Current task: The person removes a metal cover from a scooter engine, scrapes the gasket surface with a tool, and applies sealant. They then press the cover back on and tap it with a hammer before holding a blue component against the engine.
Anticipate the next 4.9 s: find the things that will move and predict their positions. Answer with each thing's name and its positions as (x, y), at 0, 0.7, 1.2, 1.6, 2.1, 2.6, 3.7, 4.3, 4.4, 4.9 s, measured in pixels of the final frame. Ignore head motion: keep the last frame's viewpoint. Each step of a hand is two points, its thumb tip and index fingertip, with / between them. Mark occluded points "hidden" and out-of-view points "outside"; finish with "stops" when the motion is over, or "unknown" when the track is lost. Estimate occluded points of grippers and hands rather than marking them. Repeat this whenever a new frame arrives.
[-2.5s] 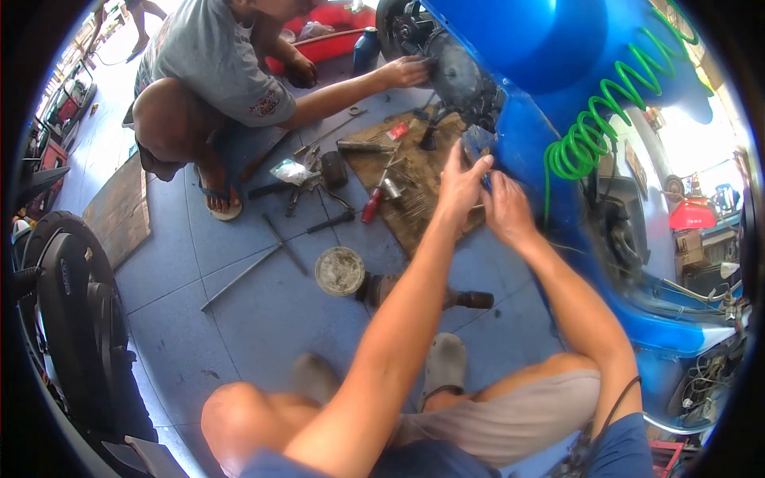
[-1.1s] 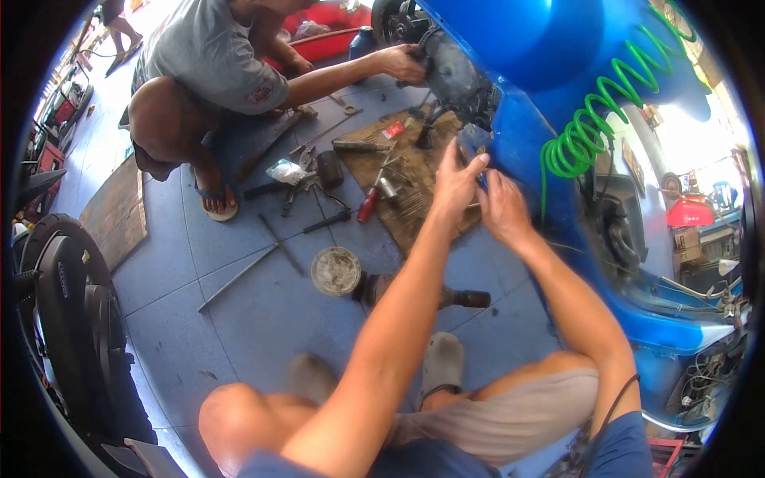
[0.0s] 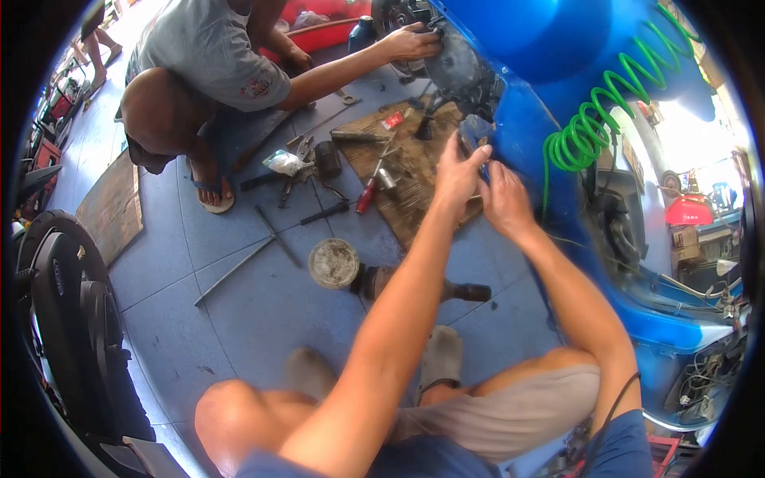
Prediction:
left hand: (488, 148)/(462, 130) (487, 147)/(460, 130) (486, 148)/(460, 133) (487, 146)/(460, 131) (486, 147)/(461, 131) (486, 147)/(461, 130) (486, 152)/(455, 142) (493, 159)/(459, 147) (491, 156)/(461, 149) (431, 157)/(465, 149)
right hand: (481, 181)/(489, 169) (481, 180)/(488, 169) (481, 180)/(488, 169) (481, 180)/(488, 168) (481, 181)/(489, 168) (480, 180)/(488, 169) (486, 186)/(486, 165) (470, 194)/(478, 170) (470, 190)/(479, 167) (479, 180)/(487, 165)

